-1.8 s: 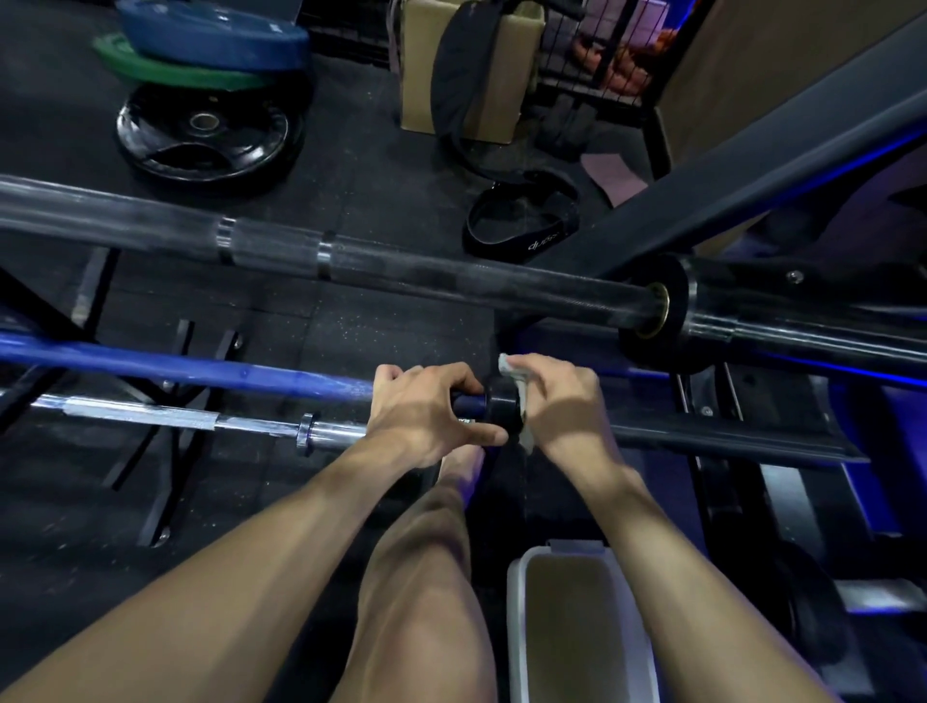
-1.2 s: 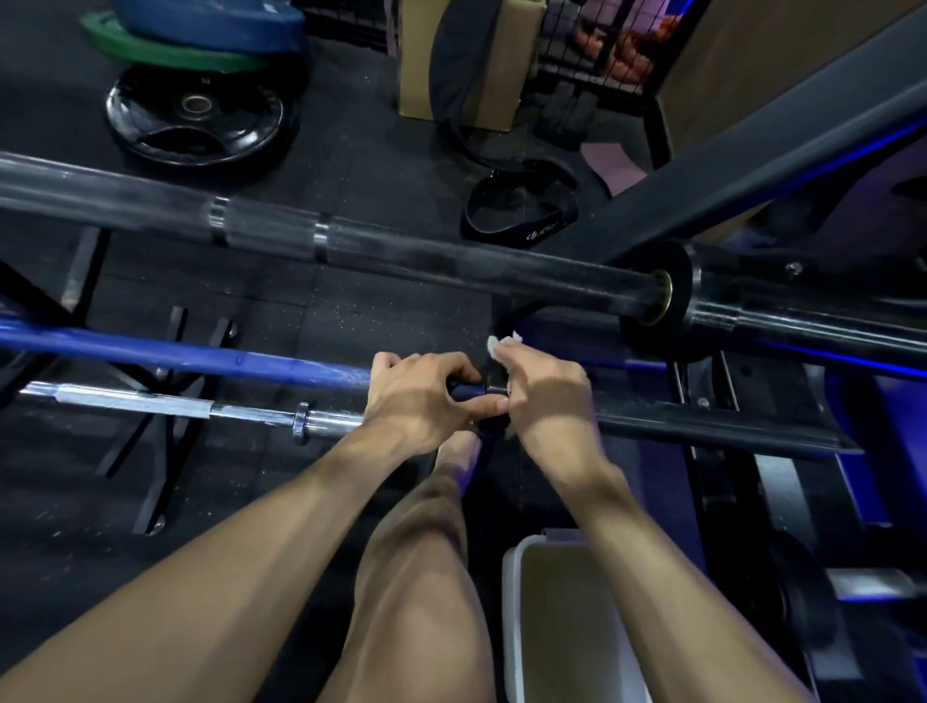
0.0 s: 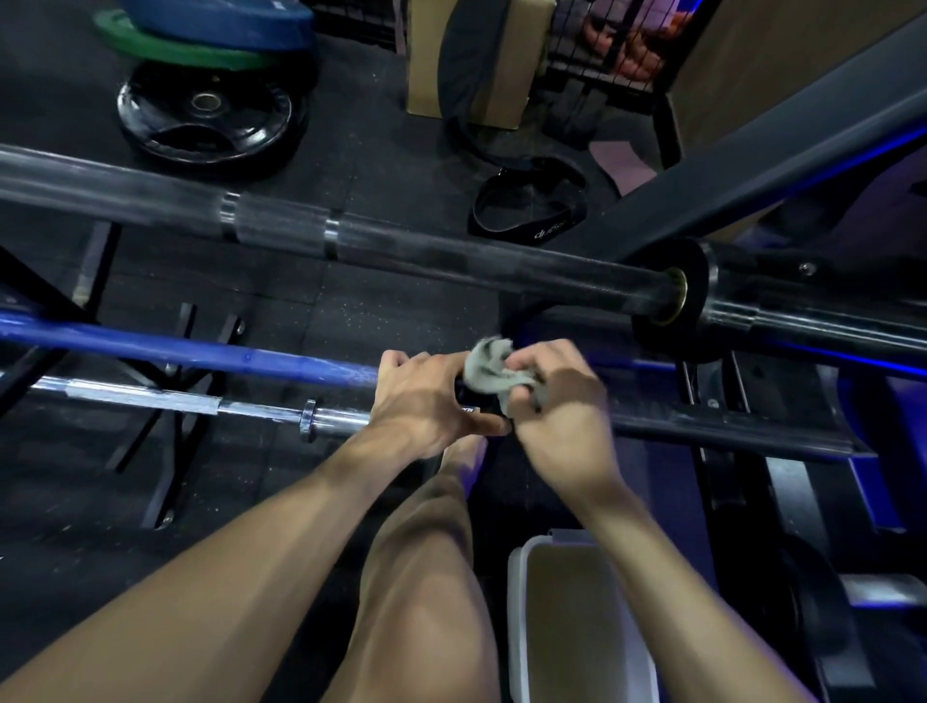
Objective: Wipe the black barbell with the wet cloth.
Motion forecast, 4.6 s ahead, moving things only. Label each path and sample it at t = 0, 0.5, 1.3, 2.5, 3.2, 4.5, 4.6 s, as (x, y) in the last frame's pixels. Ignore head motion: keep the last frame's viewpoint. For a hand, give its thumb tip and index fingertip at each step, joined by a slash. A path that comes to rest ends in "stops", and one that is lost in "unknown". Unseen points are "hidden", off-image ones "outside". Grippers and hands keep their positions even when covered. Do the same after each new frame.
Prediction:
small grey-green cloth: (495, 370) (520, 341) (543, 334) (648, 562) hidden hidden hidden
left hand: (519, 415)/(484, 389) (516, 420)/(479, 383) (524, 389)/(479, 382) (670, 619)/(611, 557) unknown
right hand: (527, 384)/(514, 368) (521, 354)/(528, 328) (547, 346)/(554, 314) (675, 579)/(649, 570) unknown

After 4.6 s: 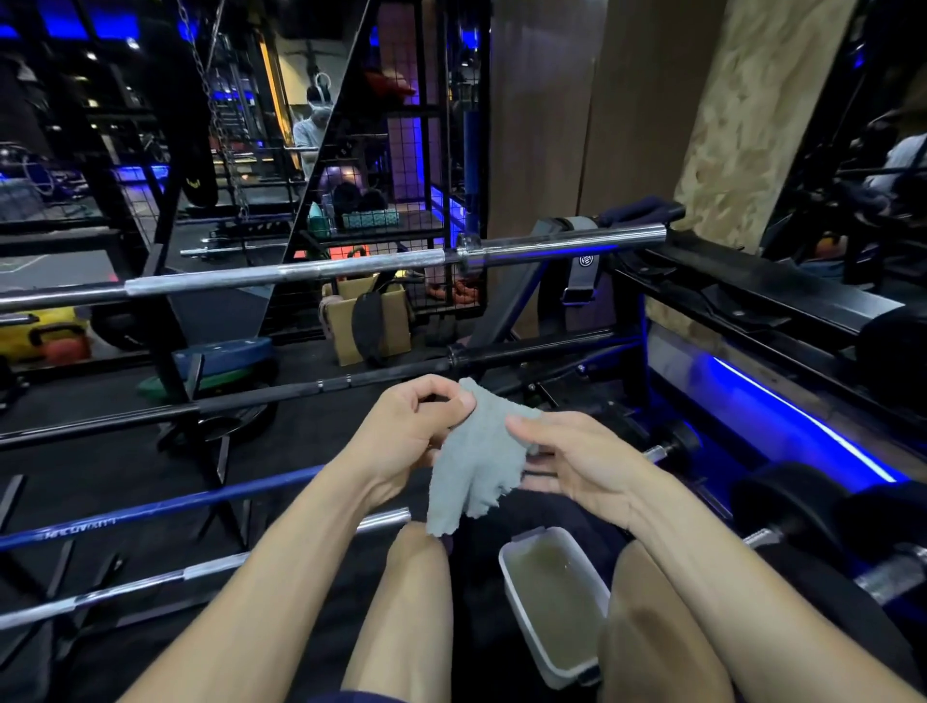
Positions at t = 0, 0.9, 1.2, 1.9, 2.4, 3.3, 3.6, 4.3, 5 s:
small grey-green cloth: (477, 457) (448, 454) (428, 441) (448, 426) (442, 430) (436, 446) (439, 443) (445, 404) (425, 435)
left hand: (474, 397)/(469, 408) (443, 451)/(437, 456) (437, 421)/(432, 434) (433, 416)/(424, 413) (438, 393)/(434, 404) (421, 433)/(425, 436) (430, 444)/(435, 444) (431, 431)/(423, 440) (434, 440)/(421, 449)
right hand: (504, 418)/(487, 431) (465, 447)/(455, 451) (465, 406)/(457, 423) (453, 401)/(459, 389) (453, 418)/(451, 419) (451, 447)/(450, 436) (452, 419)/(440, 432) (444, 410)/(443, 402) (437, 425)/(424, 429)

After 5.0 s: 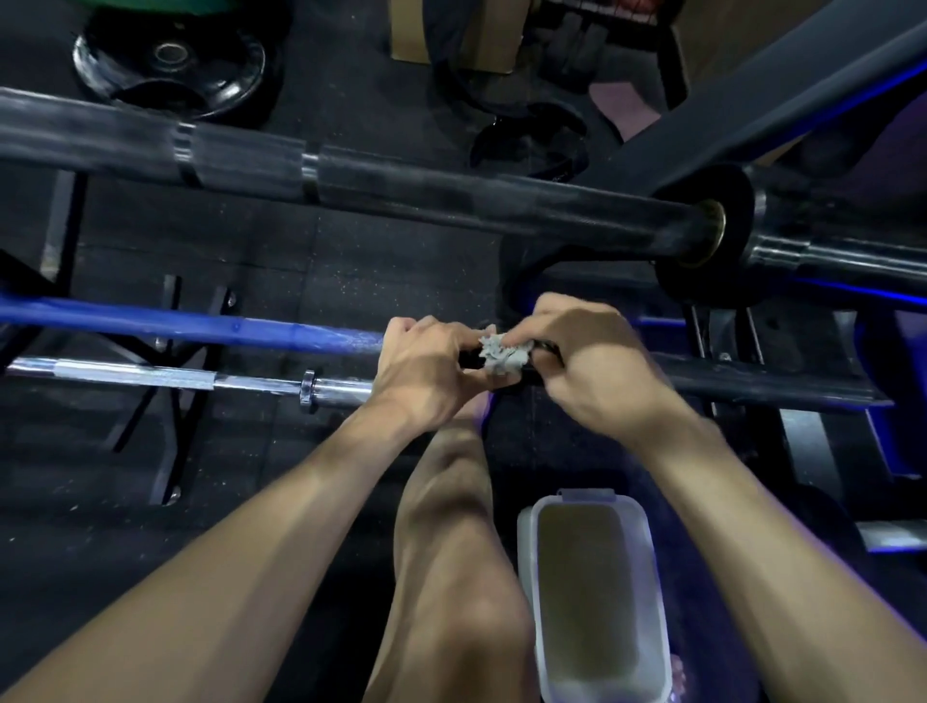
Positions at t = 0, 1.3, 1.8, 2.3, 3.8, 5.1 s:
small grey-green cloth: (505, 354) (584, 341) (564, 344) (649, 344) (663, 343) (667, 352)
left hand: (519, 362)/(484, 368) (528, 382)/(507, 312) (526, 384)/(501, 319) (526, 355)/(504, 312) (532, 366)/(513, 310) (522, 385)/(511, 316)
right hand: (542, 343)/(507, 336) (603, 332)/(591, 338) (575, 348)/(574, 344) (628, 360)/(631, 355) (691, 343)/(672, 325) (687, 353)/(675, 352)

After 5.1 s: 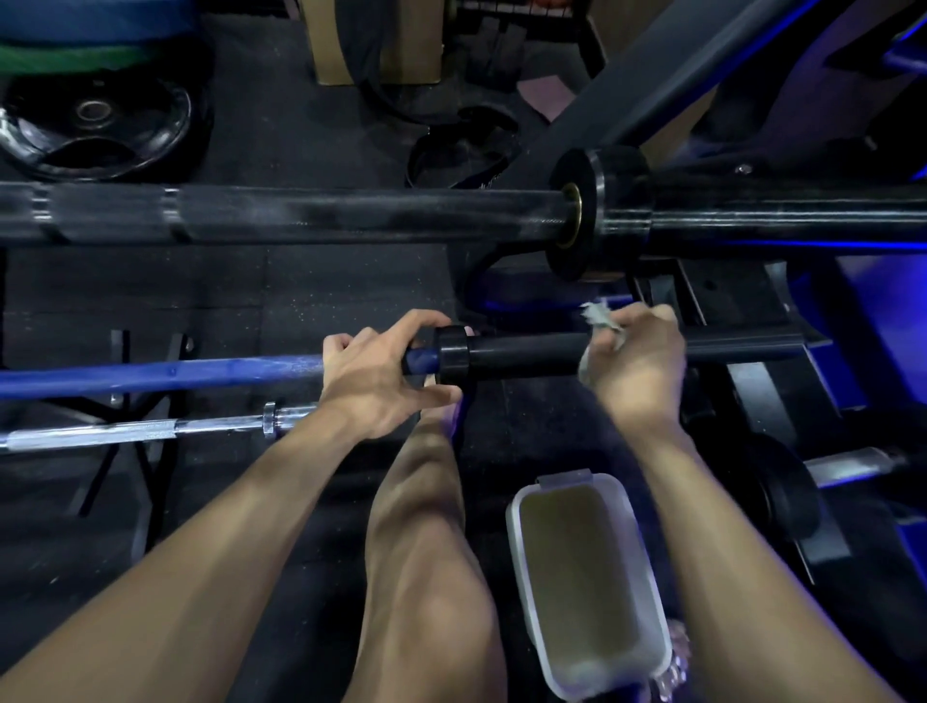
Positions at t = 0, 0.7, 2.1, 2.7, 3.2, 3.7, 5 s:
small grey-green cloth: (598, 328) (586, 317) (590, 318) (562, 317) (583, 311) (533, 319) (469, 315)
left hand: (462, 382)/(442, 317) (467, 381)/(437, 307) (470, 384)/(444, 319) (467, 390)/(438, 320) (468, 357)/(443, 317) (469, 368)/(443, 316) (468, 373)/(441, 325)
right hand: (615, 326)/(606, 326) (614, 309)/(604, 290) (605, 320)/(607, 315) (582, 305)/(579, 304) (606, 322)/(603, 308) (545, 325)/(547, 312) (485, 338)/(472, 318)

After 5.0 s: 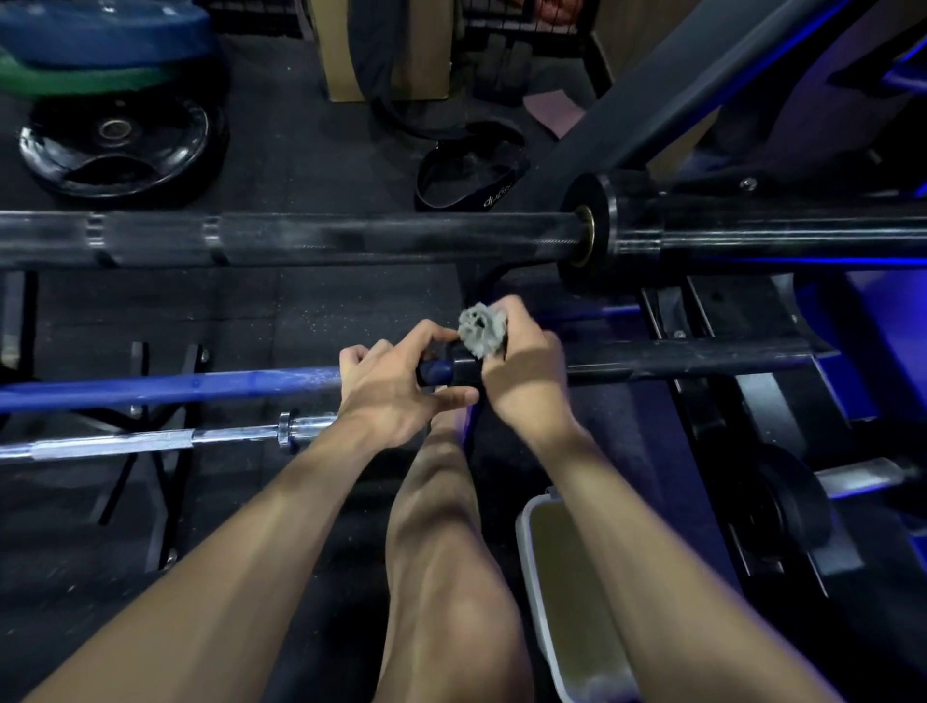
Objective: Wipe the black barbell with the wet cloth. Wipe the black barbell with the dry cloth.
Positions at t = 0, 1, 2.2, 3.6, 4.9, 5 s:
small grey-green cloth: (482, 329) (537, 372) (574, 356) (688, 556) (563, 629) (554, 616)
left hand: (482, 386)/(455, 339) (477, 386)/(451, 337) (483, 377)/(457, 328) (638, 564)/(633, 533) (534, 611)/(539, 609) (521, 598)/(532, 592)
right hand: (498, 352)/(485, 332) (571, 403)/(545, 343) (594, 376)/(605, 318) (747, 536)/(664, 524) (589, 646)/(588, 638) (575, 635)/(578, 636)

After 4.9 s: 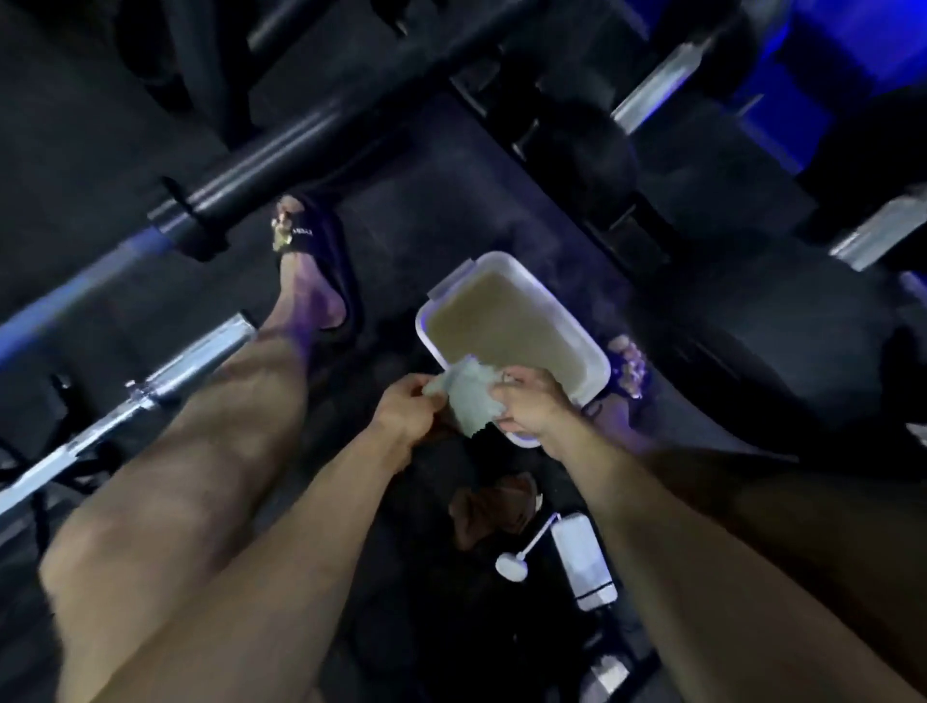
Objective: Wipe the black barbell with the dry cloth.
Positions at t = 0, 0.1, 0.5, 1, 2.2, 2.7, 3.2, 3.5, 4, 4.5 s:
small grey-green cloth: (469, 393) (466, 389) (448, 368) stops
brown cloth: (494, 509) (494, 509) (494, 509) (506, 498) hidden hidden hidden (46, 677) (243, 347) (244, 264)
left hand: (444, 395)/(446, 391) (439, 393)/(443, 383) (434, 380)/(417, 370) (488, 506)/(487, 516) unknown
right hand: (491, 392)/(487, 386) (486, 392)/(484, 391) (467, 379)/(482, 358) (495, 373)/(500, 364) unknown

